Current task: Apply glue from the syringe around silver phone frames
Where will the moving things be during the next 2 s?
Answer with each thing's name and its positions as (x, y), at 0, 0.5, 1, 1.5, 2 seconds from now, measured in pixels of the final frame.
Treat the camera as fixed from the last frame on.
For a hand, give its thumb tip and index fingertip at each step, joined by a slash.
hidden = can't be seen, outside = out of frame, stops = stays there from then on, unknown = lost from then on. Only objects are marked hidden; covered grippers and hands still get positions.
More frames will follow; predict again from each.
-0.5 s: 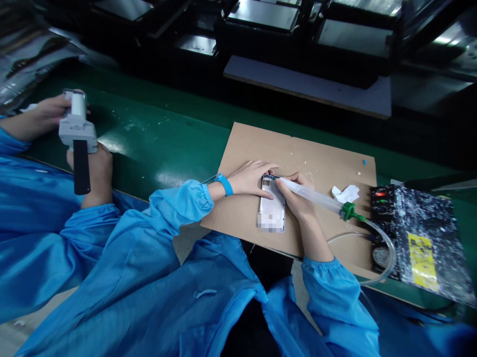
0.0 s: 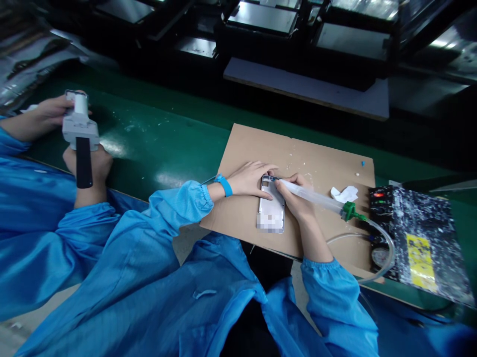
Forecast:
silver phone frame: (271, 204) (261, 171) (248, 98) stops
glue syringe with green cap and hose: (315, 198) (330, 200) (377, 233) (358, 242) (355, 239)
left hand: (270, 198)/(279, 170) (260, 159)/(257, 136) (245, 142)/(245, 137) stops
right hand: (276, 181)/(283, 186) (294, 174)/(297, 183) (343, 188)/(340, 195) (346, 211)/(346, 212) (346, 210)/(346, 212)

